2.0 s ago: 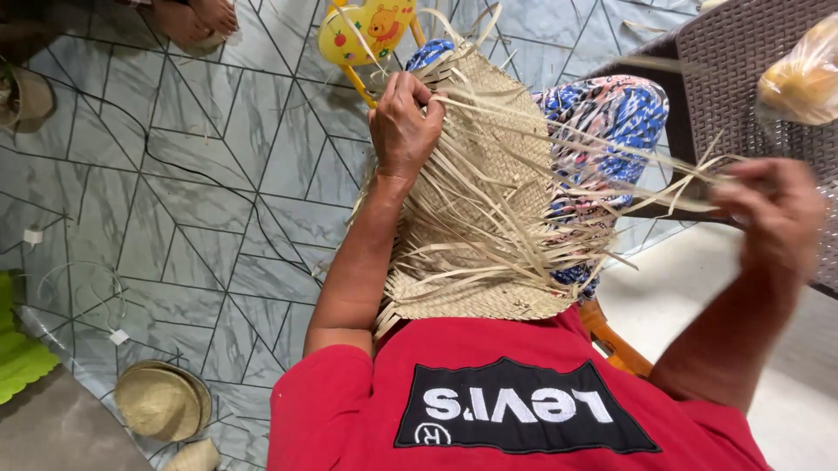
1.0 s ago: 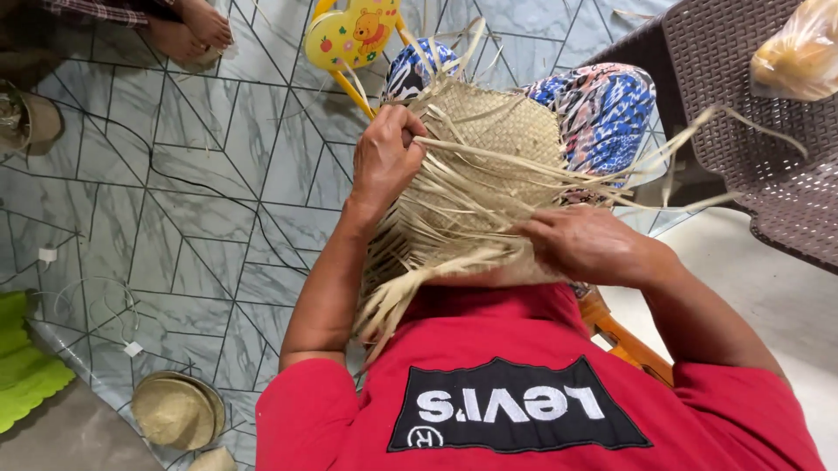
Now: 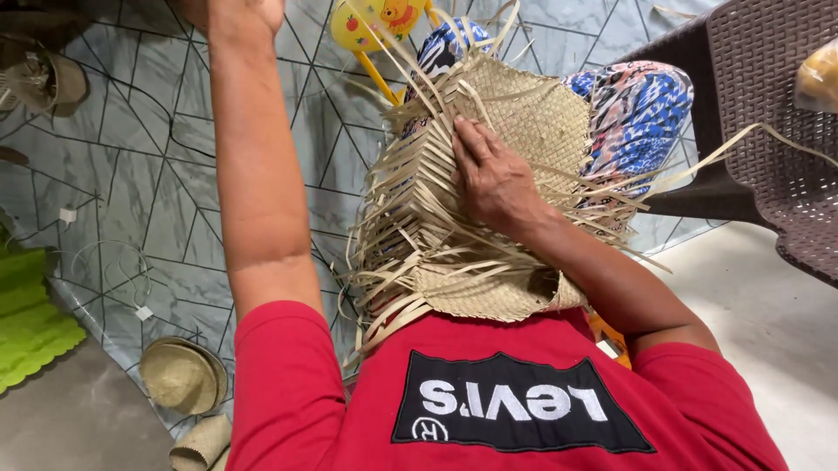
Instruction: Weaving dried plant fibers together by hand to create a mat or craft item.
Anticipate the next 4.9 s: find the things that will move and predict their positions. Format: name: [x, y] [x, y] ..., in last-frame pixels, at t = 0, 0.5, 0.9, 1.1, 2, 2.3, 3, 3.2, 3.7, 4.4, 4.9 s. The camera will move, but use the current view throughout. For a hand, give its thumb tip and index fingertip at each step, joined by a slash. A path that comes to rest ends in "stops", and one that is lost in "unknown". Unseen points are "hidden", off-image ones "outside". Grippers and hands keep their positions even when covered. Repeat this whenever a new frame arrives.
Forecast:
left hand: [303, 8]/outside [407, 123]/[407, 116] [423, 112]/[421, 109] [413, 109]/[432, 103] [397, 80]/[387, 62] [439, 127]/[450, 107] [422, 103]/[429, 58] [415, 106]/[411, 113] [215, 134]/[154, 144] [438, 105]/[429, 110] [432, 102]/[428, 110]
right hand: [452, 169]/[450, 130] [448, 94]/[438, 85] [457, 96]/[442, 97] [465, 102]/[451, 98] [453, 87]/[449, 91] [462, 96]/[446, 93] [461, 95]/[453, 96] [454, 94]/[446, 95] [448, 95]/[438, 95] [462, 94]/[453, 93] [436, 86]/[438, 86]

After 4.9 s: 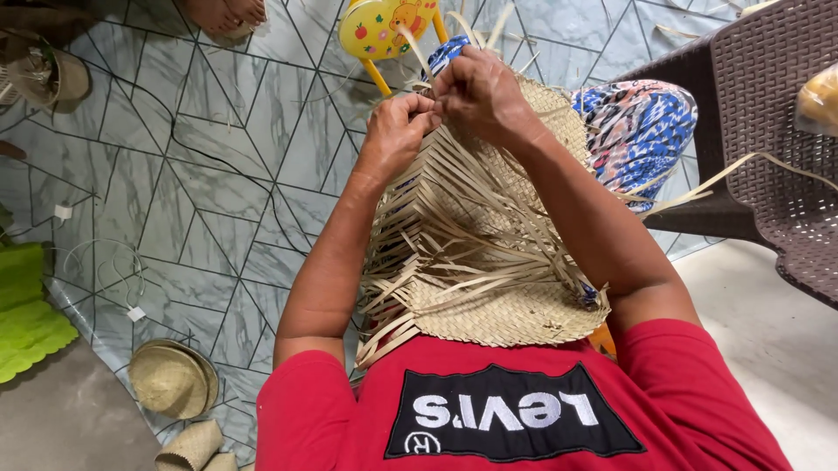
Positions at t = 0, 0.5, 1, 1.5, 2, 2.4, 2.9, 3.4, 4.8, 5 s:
left hand: [442, 114]/[437, 122] [451, 105]/[445, 113] [441, 107]/[433, 120] [445, 125]/[434, 128] [440, 111]/[435, 117] [440, 111]/[435, 113] [450, 100]/[440, 117] [447, 101]/[444, 112] [457, 107]/[435, 109] [465, 98]/[441, 83]
right hand: [446, 98]/[448, 98] [451, 137]/[456, 137] [461, 124]/[480, 136] [467, 60]/[464, 86] [451, 94]/[455, 96] [444, 81]/[460, 86] [491, 116]/[492, 119] [466, 127]/[480, 127] unknown

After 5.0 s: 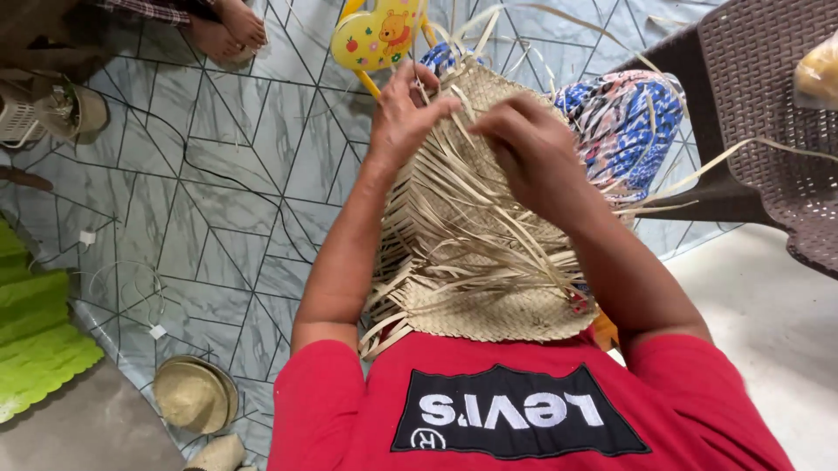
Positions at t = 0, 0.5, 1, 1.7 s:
left hand: [452, 100]/[428, 87] [425, 124]/[424, 124] [424, 121]/[425, 122] [431, 108]/[429, 120]
right hand: [499, 127]/[486, 125] [455, 81]/[439, 82] [435, 106]/[444, 107] [426, 85]/[432, 91]

